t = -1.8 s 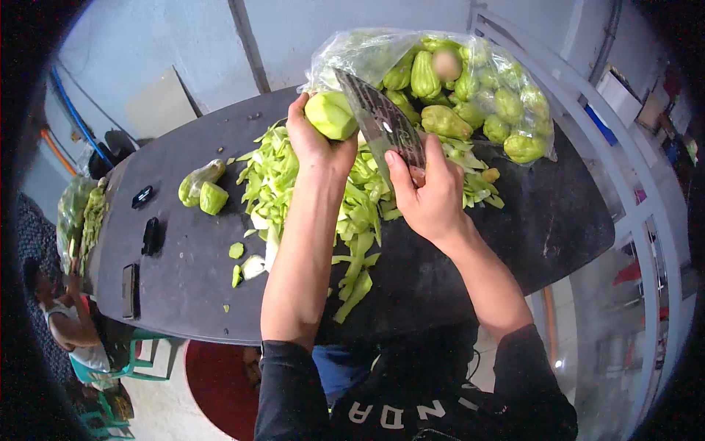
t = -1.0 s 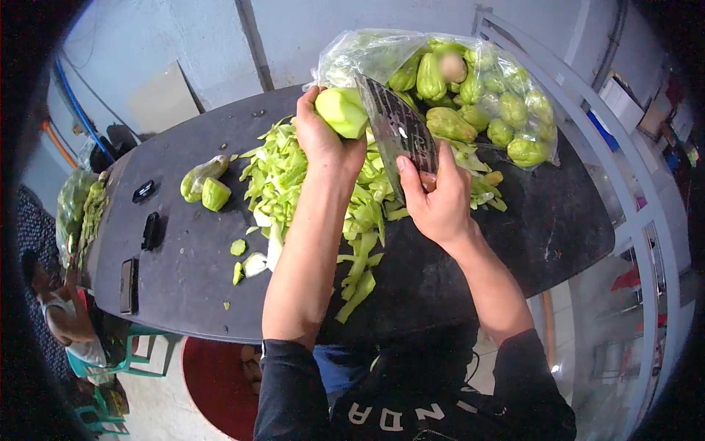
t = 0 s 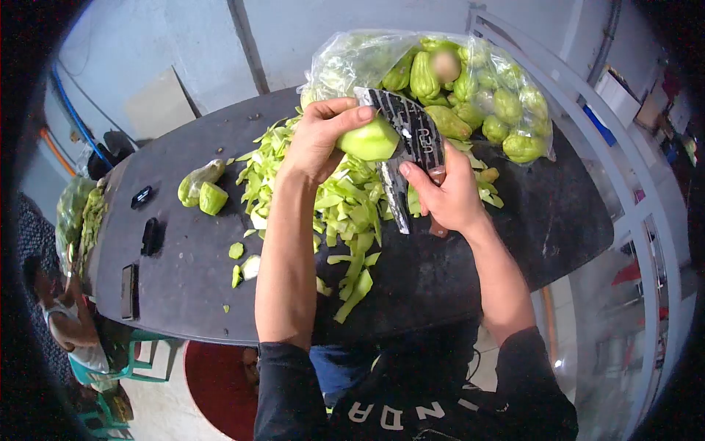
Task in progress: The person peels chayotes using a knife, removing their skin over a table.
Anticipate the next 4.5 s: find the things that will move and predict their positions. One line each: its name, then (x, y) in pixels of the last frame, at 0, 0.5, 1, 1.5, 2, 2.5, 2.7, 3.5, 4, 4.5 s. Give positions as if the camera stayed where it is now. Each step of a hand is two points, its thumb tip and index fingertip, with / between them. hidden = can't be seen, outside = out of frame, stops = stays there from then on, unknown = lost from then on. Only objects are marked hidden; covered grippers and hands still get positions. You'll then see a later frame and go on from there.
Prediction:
cleaver with wooden handle: (412, 149) (416, 143) (419, 142) (421, 150) (424, 159) (418, 162) (413, 171) (453, 126) (385, 173) (376, 183)
peeled chayote, cut to a half: (369, 138) (392, 121) (399, 119) (400, 122) (402, 130) (397, 132) (398, 143) (328, 134) (318, 153) (307, 156)
left hand: (366, 112)/(370, 116) (372, 95)/(401, 106) (370, 102)/(409, 111) (379, 112)/(411, 121) (385, 117)/(411, 126) (380, 121)/(408, 128) (386, 127)/(411, 137) (280, 130)/(322, 113) (286, 157)/(312, 137) (277, 137)/(309, 123)
right hand: (405, 168)/(409, 148) (406, 154)/(412, 143) (409, 151)/(417, 143) (412, 150)/(419, 147) (414, 155)/(419, 150) (408, 159)/(413, 152) (406, 164)/(412, 159) (448, 131)/(456, 133) (397, 168)/(402, 174) (385, 180)/(389, 182)

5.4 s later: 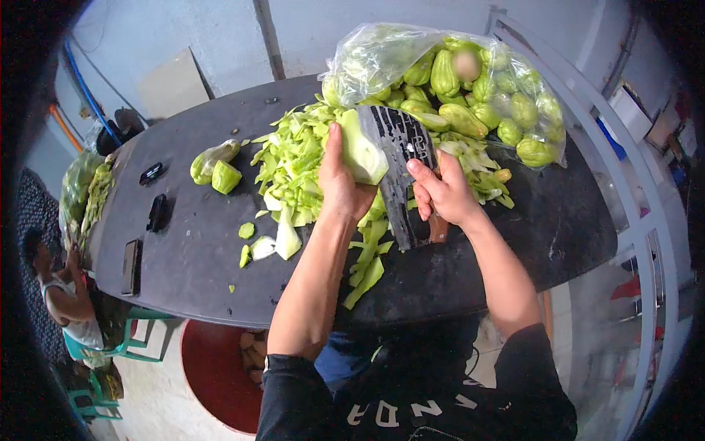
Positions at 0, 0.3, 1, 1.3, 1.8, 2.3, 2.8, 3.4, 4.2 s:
cleaver with wooden handle: (401, 163) (400, 164) (318, 186) (324, 186) (335, 167) (393, 143) (412, 123) (514, 115) (518, 117)
peeled chayote, cut to a half: (362, 149) (364, 148) (303, 150) (300, 150) (330, 144) (347, 144) (346, 158) (150, 320) hidden
left hand: (331, 125)/(362, 119) (337, 124)/(368, 120) (264, 149)/(290, 131) (258, 151)/(290, 129) (288, 140)/(324, 124) (315, 128)/(341, 119) (315, 147)/(339, 137) (167, 320)/(148, 304) (377, 242)/(377, 221)
right hand: (409, 163)/(413, 171) (407, 165)/(413, 172) (357, 212)/(354, 204) (358, 211)/(357, 203) (368, 195)/(370, 188) (396, 166)/(398, 152) (413, 151)/(422, 151) (505, 124)/(510, 122) (513, 131)/(517, 135)

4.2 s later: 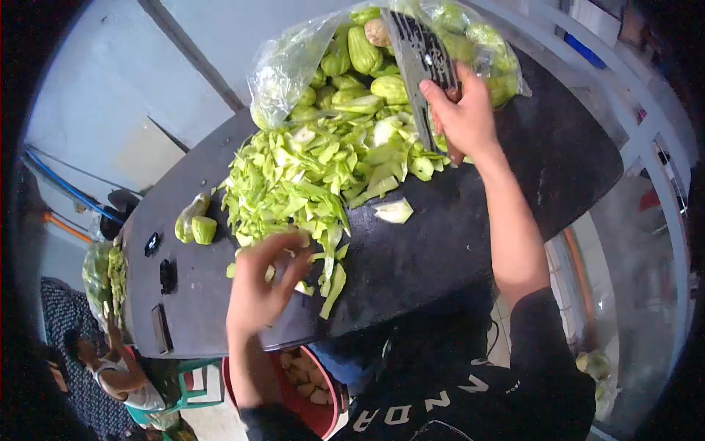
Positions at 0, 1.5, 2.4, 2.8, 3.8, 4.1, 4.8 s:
cleaver with wooden handle: (424, 66) (305, 161) (312, 170) (324, 169) (254, 211) (256, 193) (328, 139)
peeled chayote half: (358, 105) (244, 161) (279, 178) (287, 179) (243, 188) (262, 178) (268, 174)
left hand: (305, 260)/(300, 241) (217, 158)/(239, 138) (240, 173)/(273, 149) (248, 167)/(280, 149) (207, 207)/(223, 174) (230, 187)/(241, 161) (263, 180)/(257, 148)
right hand: (423, 86)/(433, 87) (307, 156)/(320, 159) (311, 167)/(328, 179) (327, 162)/(337, 165) (291, 228)/(286, 221) (293, 213)/(286, 204) (334, 153)/(339, 142)

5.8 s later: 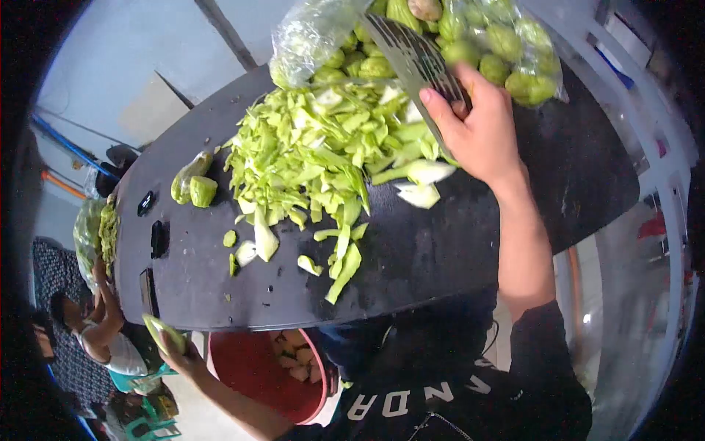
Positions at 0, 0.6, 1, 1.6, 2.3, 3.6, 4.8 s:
cleaver with wooden handle: (421, 68) (458, 57) (507, 32) (531, 33) (526, 30) (447, 51) (514, 33)
pale brownish chayote: (424, 8) (424, 8) (424, 8) (424, 8) (433, 0) (212, 147) (224, 146)
left hand: (172, 331)/(164, 324) (291, 344)/(295, 351) (258, 272)/(257, 257) (433, 34)/(396, 6) (436, 14)/outside (213, 156)/(206, 137) (401, 43)/(398, 32)
right hand: (426, 94)/(447, 99) (455, 74)/(462, 74) (500, 39)/(507, 45) (525, 60)/(534, 45) (523, 62)/(530, 47) (454, 85)/(458, 74) (515, 68)/(521, 58)

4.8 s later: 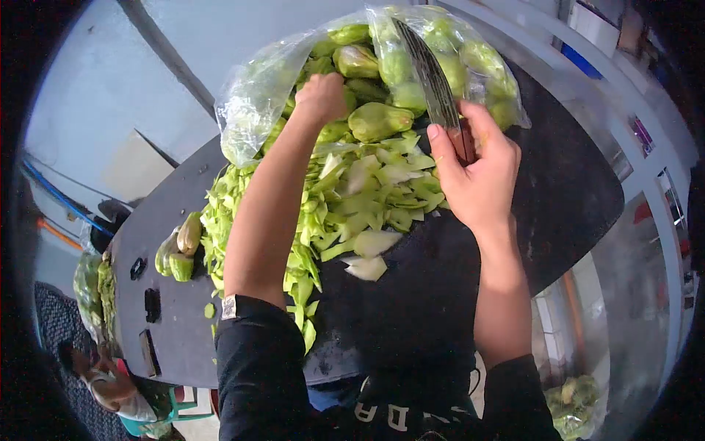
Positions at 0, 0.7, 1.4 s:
cleaver with wooden handle: (432, 83) (421, 93) (420, 94)
right hand: (436, 128)/(445, 112) (424, 133)/(432, 118) (424, 133)/(433, 118)

